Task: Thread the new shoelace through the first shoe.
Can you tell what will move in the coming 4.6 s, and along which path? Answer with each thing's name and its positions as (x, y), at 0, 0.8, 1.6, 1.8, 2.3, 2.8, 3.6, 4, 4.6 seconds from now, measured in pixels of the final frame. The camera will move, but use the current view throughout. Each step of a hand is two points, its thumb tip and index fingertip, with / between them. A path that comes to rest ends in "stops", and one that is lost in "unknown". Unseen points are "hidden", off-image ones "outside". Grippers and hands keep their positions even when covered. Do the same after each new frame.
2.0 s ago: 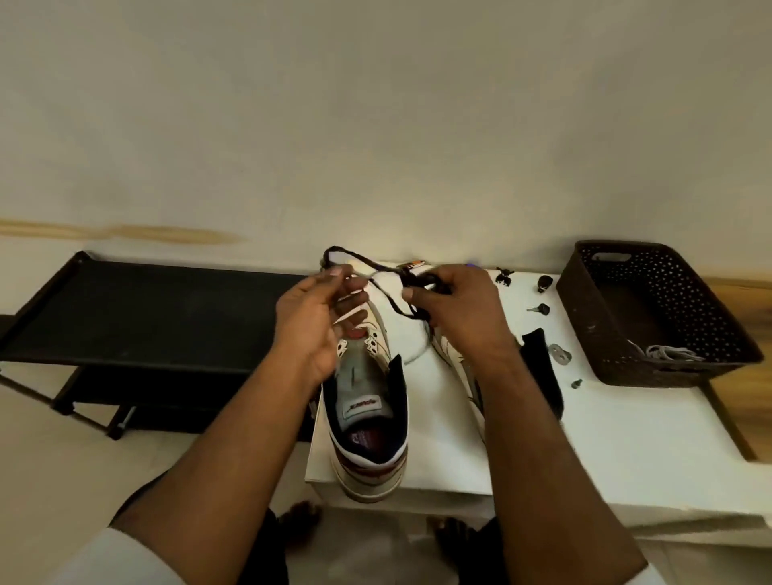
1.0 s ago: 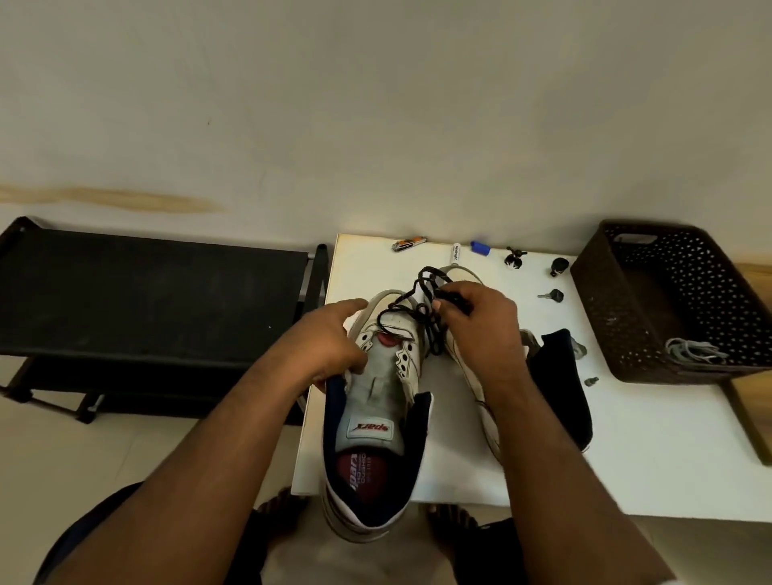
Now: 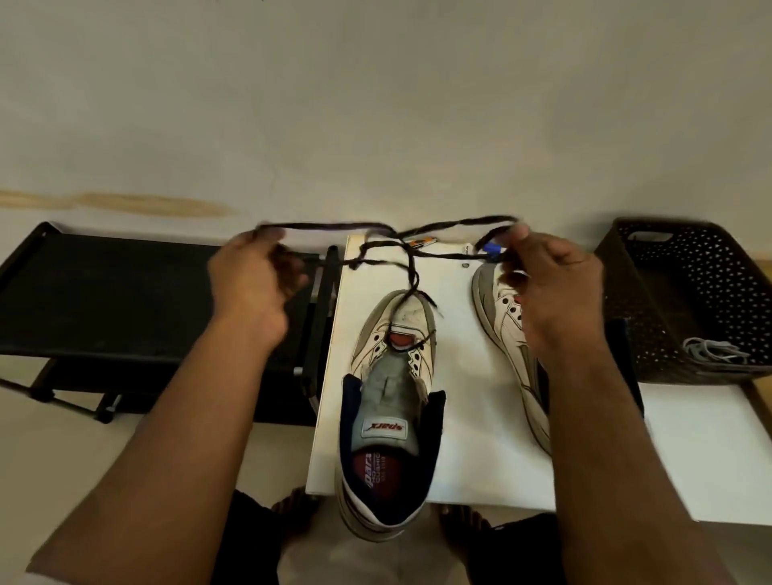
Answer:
black shoelace: (401, 244) (424, 324) (391, 331) (361, 290) (366, 278) (410, 306) (381, 296) (407, 289) (371, 277)
left hand: (274, 235)/(281, 231) (395, 315)/(415, 273) (385, 308)/(387, 287) (302, 250)/(307, 238) (222, 222)/(220, 240) (303, 255)/(296, 264) (366, 260)/(360, 254) (288, 232)/(269, 198) (355, 257)/(354, 258)
right hand: (515, 222)/(502, 237) (432, 266)/(429, 278) (413, 272)/(429, 279) (433, 304)/(440, 315) (507, 254)/(509, 274) (495, 255)/(531, 209) (388, 285)/(380, 273) (411, 267)/(416, 259) (389, 282)/(388, 274)

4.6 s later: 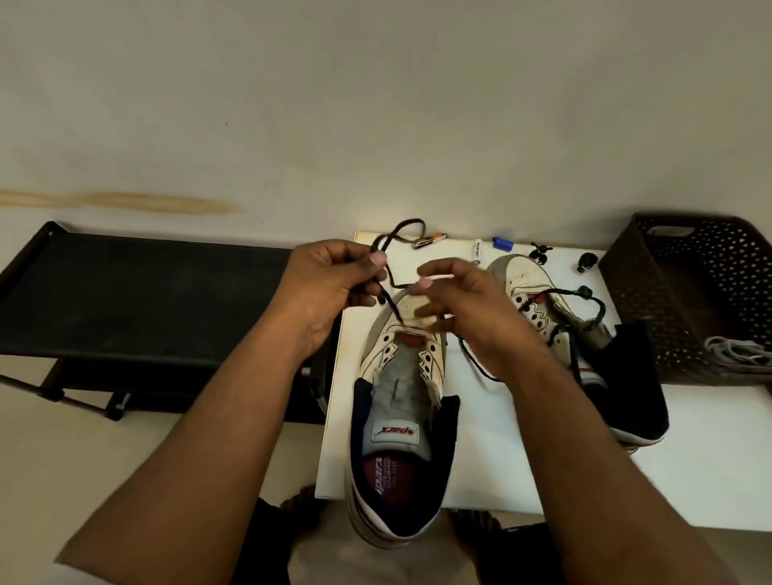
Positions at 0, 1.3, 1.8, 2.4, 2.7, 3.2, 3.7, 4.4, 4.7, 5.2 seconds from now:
black shoelace: (398, 280) (411, 280) (411, 280) (410, 278) (409, 278) (410, 279) (408, 278) (404, 292) (398, 302) (442, 300)
white and navy sneaker: (401, 417) (399, 416) (398, 416) (401, 407) (400, 406) (401, 405) (394, 402) (398, 386) stops
left hand: (382, 259)/(381, 260) (382, 329)/(375, 323) (382, 329)/(371, 318) (377, 323)/(365, 315) (382, 327)/(367, 322) (411, 333)/(390, 341) (368, 360)/(389, 338) (375, 326)/(380, 320) (376, 325)/(378, 316) (387, 309)/(414, 304)
right hand: (417, 285)/(415, 277) (393, 357)/(390, 349) (390, 350)/(389, 345) (390, 344)/(388, 336) (387, 341)/(386, 335) (398, 335)/(392, 330) (387, 336)/(385, 327) (402, 392)/(395, 398) (409, 498)/(393, 494) (453, 335)/(465, 333)

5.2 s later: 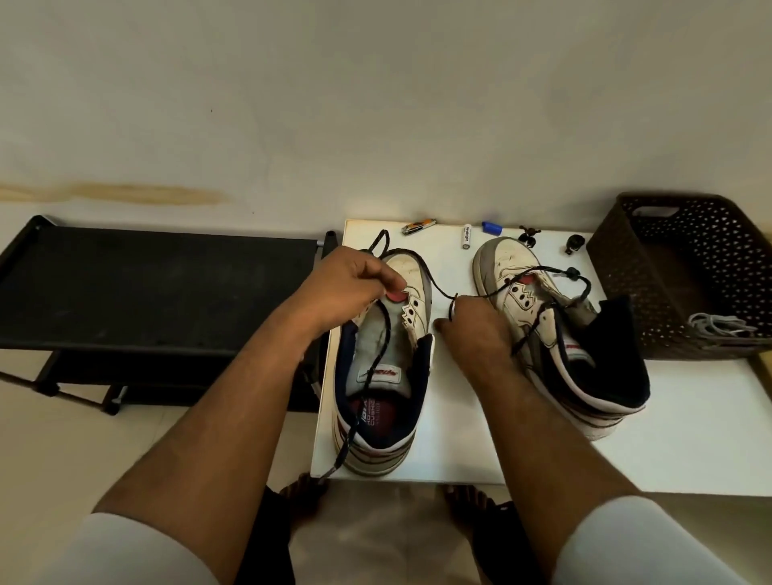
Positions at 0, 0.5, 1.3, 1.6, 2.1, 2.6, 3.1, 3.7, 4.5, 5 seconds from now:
black shoelace: (432, 283) (413, 259) (410, 254) (406, 251) (430, 291) (443, 305) (381, 370) (375, 381) (388, 238) (380, 242)
left hand: (376, 291)/(403, 286) (400, 294)/(410, 277) (401, 302)/(405, 287) (404, 302)/(403, 285) (387, 302)/(390, 308) (417, 369)/(409, 391) (367, 485)/(363, 491) (368, 535)/(383, 422) (410, 140)/(374, 74) (409, 154)/(381, 76)
right hand: (444, 317)/(455, 315) (442, 298)/(423, 289) (426, 296)/(422, 299) (422, 287)/(413, 285) (406, 349)/(405, 325) (407, 338)/(414, 337) (412, 378)/(376, 337) (396, 382)/(390, 360) (406, 173)/(400, 152) (401, 182)/(394, 162)

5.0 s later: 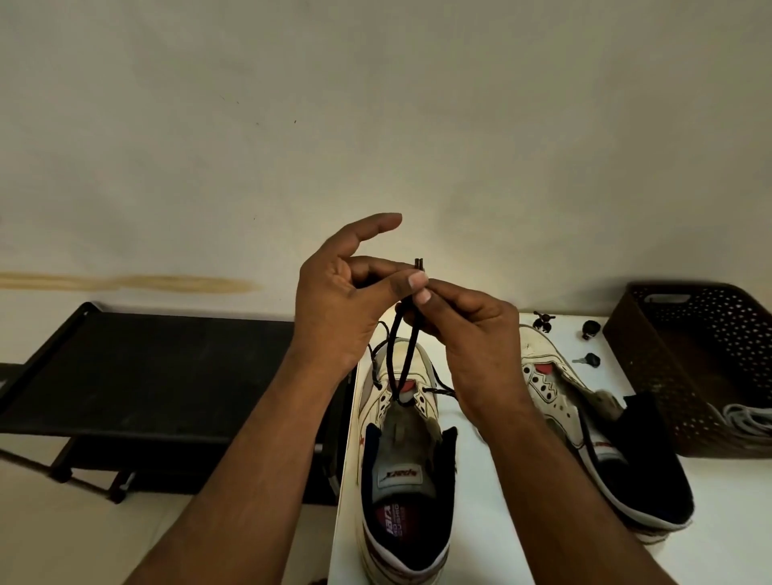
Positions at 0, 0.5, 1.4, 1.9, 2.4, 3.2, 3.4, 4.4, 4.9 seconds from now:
black shoelace: (403, 347) (403, 338) (413, 343) (429, 333) (403, 343) (396, 349) (400, 349) (446, 337) (451, 296)
white and navy sneaker: (404, 464) (404, 464) (404, 464) (404, 464) (404, 464) (404, 464) (415, 484) (421, 489) (421, 489)
left hand: (429, 273)/(404, 214) (414, 249)/(380, 189) (426, 298)/(440, 274) (417, 377)/(424, 373) (408, 354)/(414, 363) (411, 356)/(412, 357) (430, 401)/(405, 355) (380, 354)/(383, 370) (448, 318)/(460, 306)
right hand: (421, 292)/(414, 274) (407, 290)/(391, 273) (412, 275)/(405, 263) (444, 261)/(441, 251) (429, 353)/(420, 372) (394, 380)/(382, 383) (404, 369)/(393, 374) (456, 286)/(442, 289) (461, 251)/(445, 251)

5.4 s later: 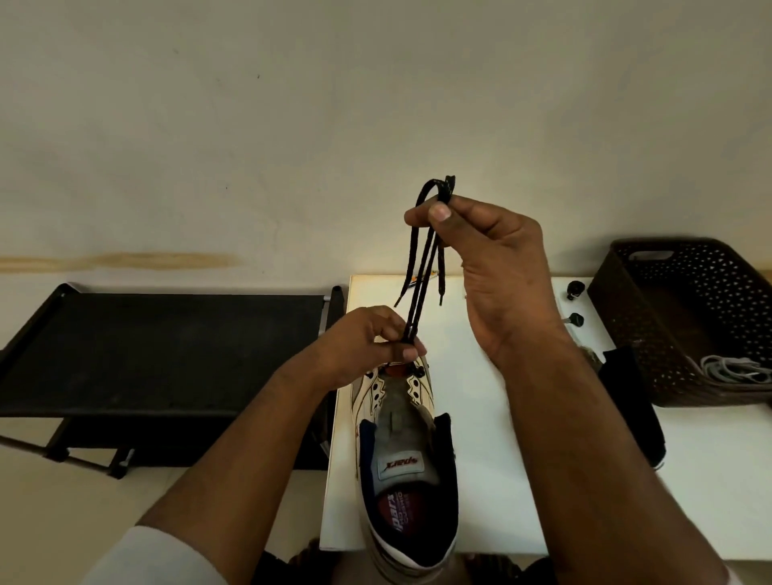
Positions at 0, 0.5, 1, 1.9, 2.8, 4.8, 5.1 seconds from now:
black shoelace: (423, 268) (424, 282) (394, 302) (408, 313) (412, 318) (389, 326) (377, 298)
white and navy sneaker: (404, 452) (404, 452) (404, 452) (411, 455) (408, 465) (418, 470) (419, 466)
left hand: (416, 352)/(423, 347) (405, 340)/(409, 349) (383, 309)/(397, 313) (423, 397)/(401, 342) (370, 339)/(365, 319) (404, 363)/(392, 342) (410, 350)/(388, 324)
right hand: (434, 210)/(418, 206) (453, 253)/(453, 230) (393, 333)/(380, 333) (404, 274)/(397, 278) (413, 277)/(403, 283) (370, 354)/(360, 365) (384, 288)/(371, 297)

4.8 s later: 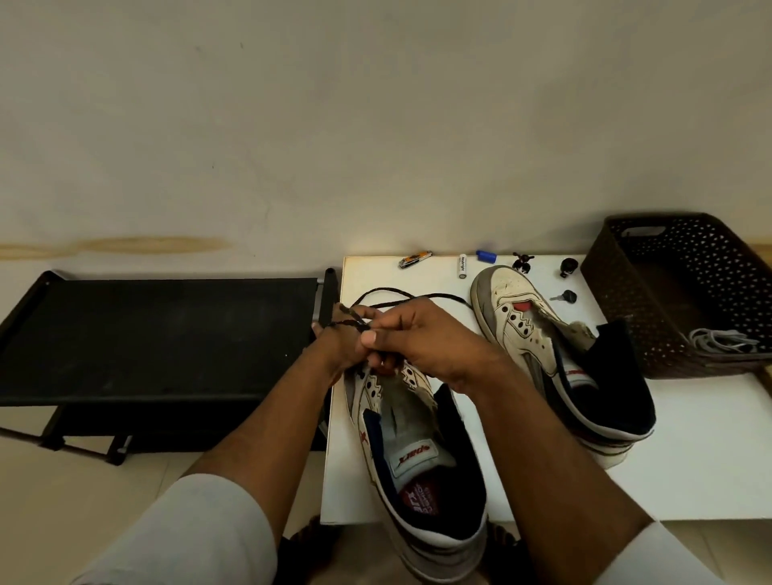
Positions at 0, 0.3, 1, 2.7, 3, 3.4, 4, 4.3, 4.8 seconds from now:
black shoelace: (384, 304) (372, 274) (399, 280) (380, 294) (387, 295) (394, 299) (385, 296) (388, 295) (376, 294)
white and navy sneaker: (415, 446) (416, 442) (419, 446) (413, 433) (407, 429) (415, 435) (405, 432) (409, 428) (409, 422)
left hand: (399, 342)/(387, 323) (405, 329)/(383, 304) (400, 315)/(409, 318) (414, 328)/(360, 291) (425, 354)/(365, 294) (419, 351)/(375, 341) (385, 350)/(387, 356) (423, 345)/(397, 306) (422, 346)/(410, 292)
right hand: (366, 332)/(356, 343) (379, 263)/(366, 273) (412, 262)/(396, 244) (390, 313)/(376, 340) (414, 314)/(393, 335) (416, 299)/(395, 321) (398, 316)/(377, 330) (407, 305)/(388, 327) (398, 299)/(380, 315)

